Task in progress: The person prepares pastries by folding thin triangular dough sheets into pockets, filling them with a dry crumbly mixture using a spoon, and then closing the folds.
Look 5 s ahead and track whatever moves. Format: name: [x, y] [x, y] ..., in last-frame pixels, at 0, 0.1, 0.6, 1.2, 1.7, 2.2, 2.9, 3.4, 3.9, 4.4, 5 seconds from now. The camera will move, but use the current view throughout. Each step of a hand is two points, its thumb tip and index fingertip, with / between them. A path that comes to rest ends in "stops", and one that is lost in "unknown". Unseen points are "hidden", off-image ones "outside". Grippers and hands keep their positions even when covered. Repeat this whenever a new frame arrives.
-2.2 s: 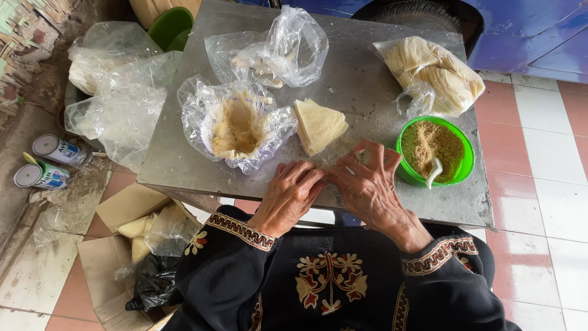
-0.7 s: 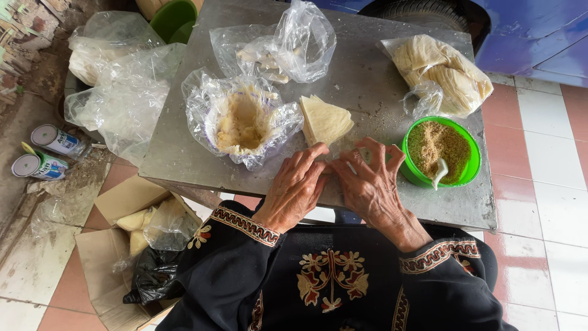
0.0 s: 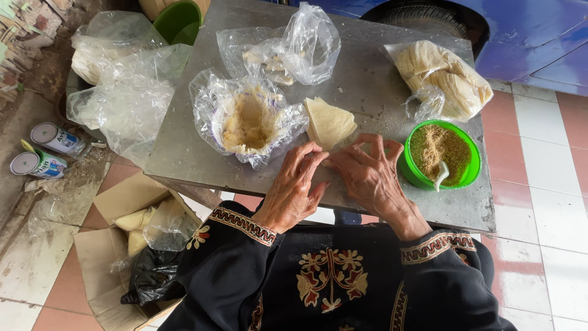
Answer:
small rolled pastry: [327, 163] [326, 162] [327, 164] [330, 169] [398, 70] hidden hidden hidden hidden hidden hidden
thin triangular dough sheet: [330, 122] [330, 122] [330, 122] [330, 122] [330, 122] [330, 122] [330, 119] [350, 99] [359, 134] [376, 148] [353, 152]
thin triangular dough sheet: hidden hidden hidden hidden hidden hidden hidden [330, 121] [338, 170] [338, 124] [338, 124]
left hand: [322, 187]/[325, 152] [321, 185]/[322, 150] [317, 177]/[325, 160] [322, 179]/[325, 168] [330, 184]/[325, 165] [318, 178]/[320, 156] [321, 178]/[318, 152] [326, 177]/[319, 140] [318, 166]/[330, 147] [317, 123]/[327, 65] [333, 157]/[340, 145]
right hand: [335, 173]/[330, 161] [334, 169]/[332, 158] [332, 181]/[332, 167] [329, 187]/[331, 170] [399, 78]/[402, 78] [334, 113]/[333, 103] [344, 115]/[342, 110] [368, 93]/[359, 91] [378, 127]/[365, 122] [387, 147]/[386, 129] [351, 176]/[378, 128]

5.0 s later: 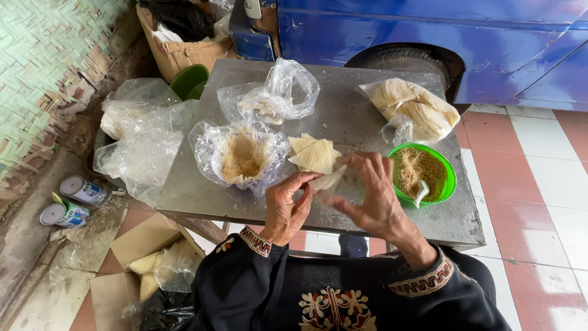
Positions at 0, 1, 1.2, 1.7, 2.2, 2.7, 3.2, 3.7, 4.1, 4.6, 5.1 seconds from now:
thin triangular dough sheet: [328, 180] [338, 209] [339, 204] [335, 180] [340, 207] [339, 201] [334, 204] stops
left hand: [313, 186]/[318, 175] [336, 233]/[334, 201] [335, 218]/[335, 204] [322, 200]/[318, 185] [335, 236]/[329, 208] [332, 216]/[333, 208] [332, 229]/[334, 207] [332, 231]/[331, 205] [332, 233]/[331, 208] [332, 234]/[329, 210] [330, 225]/[330, 214]
right hand: [327, 202]/[346, 158] [335, 213]/[338, 205] [338, 216]/[338, 207] [351, 180]/[347, 178] [336, 231]/[338, 213] [346, 223]/[346, 208] [279, 187]/[259, 170] [272, 182]/[256, 177] [269, 188]/[259, 174] [275, 179]/[259, 164] [342, 194]/[338, 177]

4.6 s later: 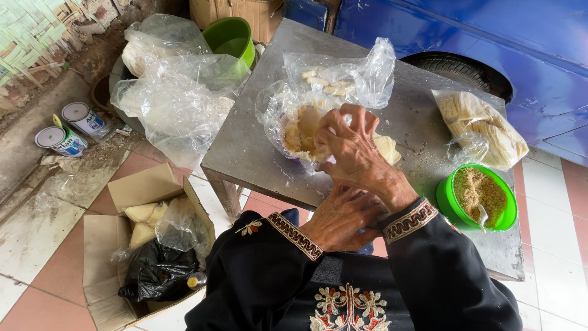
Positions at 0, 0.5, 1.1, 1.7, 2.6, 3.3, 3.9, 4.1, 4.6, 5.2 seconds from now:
white plastic spoon: [482, 215] [482, 215] [482, 215] [482, 215] [482, 215] [506, 206] [501, 205] [496, 210] [407, 205] [489, 201]
left hand: [382, 236]/[383, 211] [375, 226]/[378, 214] [378, 232]/[381, 221] [376, 230]/[378, 218] [367, 223]/[368, 212] [365, 221]/[368, 206] [364, 220]/[368, 202] [363, 216]/[364, 194] [359, 216]/[362, 197] [360, 217]/[362, 205]
right hand: [330, 164]/[320, 144] [403, 198]/[405, 180] [406, 207]/[398, 178] [405, 213]/[399, 181] [415, 221]/[409, 203] [504, 203]/[502, 199] [552, 207]/[535, 207] [543, 209]/[529, 211] [441, 202]/[427, 201] [481, 215]/[478, 210]

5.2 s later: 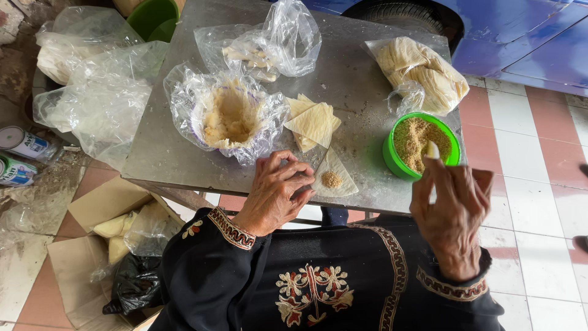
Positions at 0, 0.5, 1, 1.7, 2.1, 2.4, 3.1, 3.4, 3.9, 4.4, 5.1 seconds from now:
white plastic spoon: [433, 154] [420, 151] stops
thin triangular dough sheet: [333, 178] [333, 178] [333, 181] [331, 177] [329, 175] [330, 175] [329, 176] [329, 172] [329, 174] [327, 172] [326, 166]
left hand: [311, 195]/[310, 183] [314, 190]/[313, 184] [318, 192]/[319, 173] [315, 199]/[323, 179] [315, 195]/[324, 183] [316, 196]/[321, 188] [322, 191]/[320, 179] [320, 181]/[320, 170] [321, 173]/[321, 165] [323, 179]/[323, 170] [319, 179]/[320, 171]
right hand: [428, 170]/[425, 166] [408, 176]/[419, 166] [352, 195]/[355, 189] [335, 189]/[338, 180] [335, 191]/[334, 184] [337, 192]/[333, 184] [336, 189]/[333, 177] [339, 177]/[336, 168] [333, 175]/[340, 168] [336, 180]/[330, 170] [331, 169]/[330, 166]

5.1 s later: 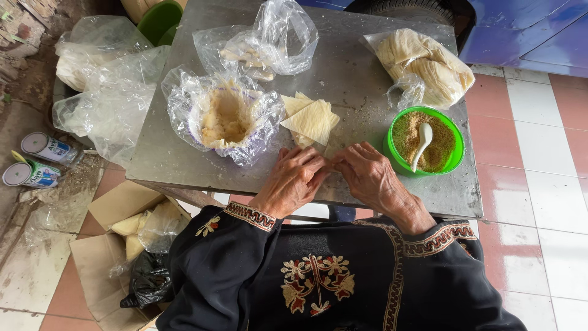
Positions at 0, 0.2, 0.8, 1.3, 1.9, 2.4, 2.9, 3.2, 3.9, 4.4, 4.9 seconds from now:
thin triangular dough sheet: [331, 161] [331, 162] [329, 157] [330, 153] [332, 149] [332, 142] [332, 154] [332, 160] [334, 165] [332, 164] [333, 140]
left hand: [324, 174]/[325, 166] [323, 174]/[325, 164] [317, 171]/[324, 155] [311, 166]/[324, 152] [325, 166]/[325, 147] [320, 167]/[325, 136] [323, 165]/[326, 148] [325, 171]/[328, 152] [335, 179]/[332, 152] [329, 177]/[327, 153] [326, 178]/[312, 154]
right hand: [336, 164]/[334, 161] [338, 179]/[332, 167] [338, 164]/[333, 154] [338, 164]/[332, 152] [345, 161]/[335, 142] [340, 150]/[332, 138] [343, 159]/[335, 141] [333, 169]/[336, 156] [341, 173]/[340, 162] [338, 176]/[334, 164] [336, 146]/[340, 140]

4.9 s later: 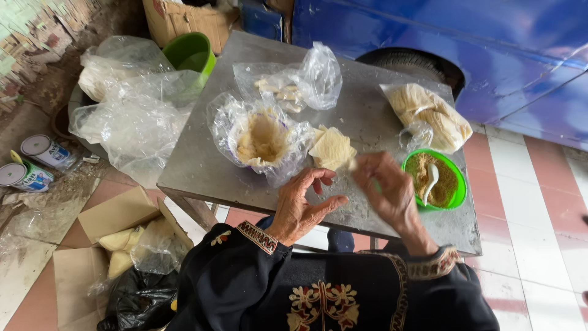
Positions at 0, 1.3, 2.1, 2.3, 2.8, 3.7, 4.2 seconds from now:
white plastic spoon: [431, 181] [431, 181] [431, 167] [431, 166] [443, 159] [369, 151] [369, 151]
thin triangular dough sheet: [332, 147] [333, 145] [349, 178] [351, 183] [359, 174] [347, 194] [359, 194]
left hand: [343, 199]/[332, 176] [327, 179]/[320, 152] [339, 184]/[328, 148] [336, 182]/[330, 149] [338, 177]/[342, 152] [345, 209]/[348, 180] [343, 197]/[341, 193]
right hand: [354, 170]/[358, 166] [355, 133]/[354, 133] [362, 189]/[356, 175] [366, 194]/[369, 173] [367, 187]/[368, 178] [359, 209]/[356, 200] [374, 200]/[377, 184]

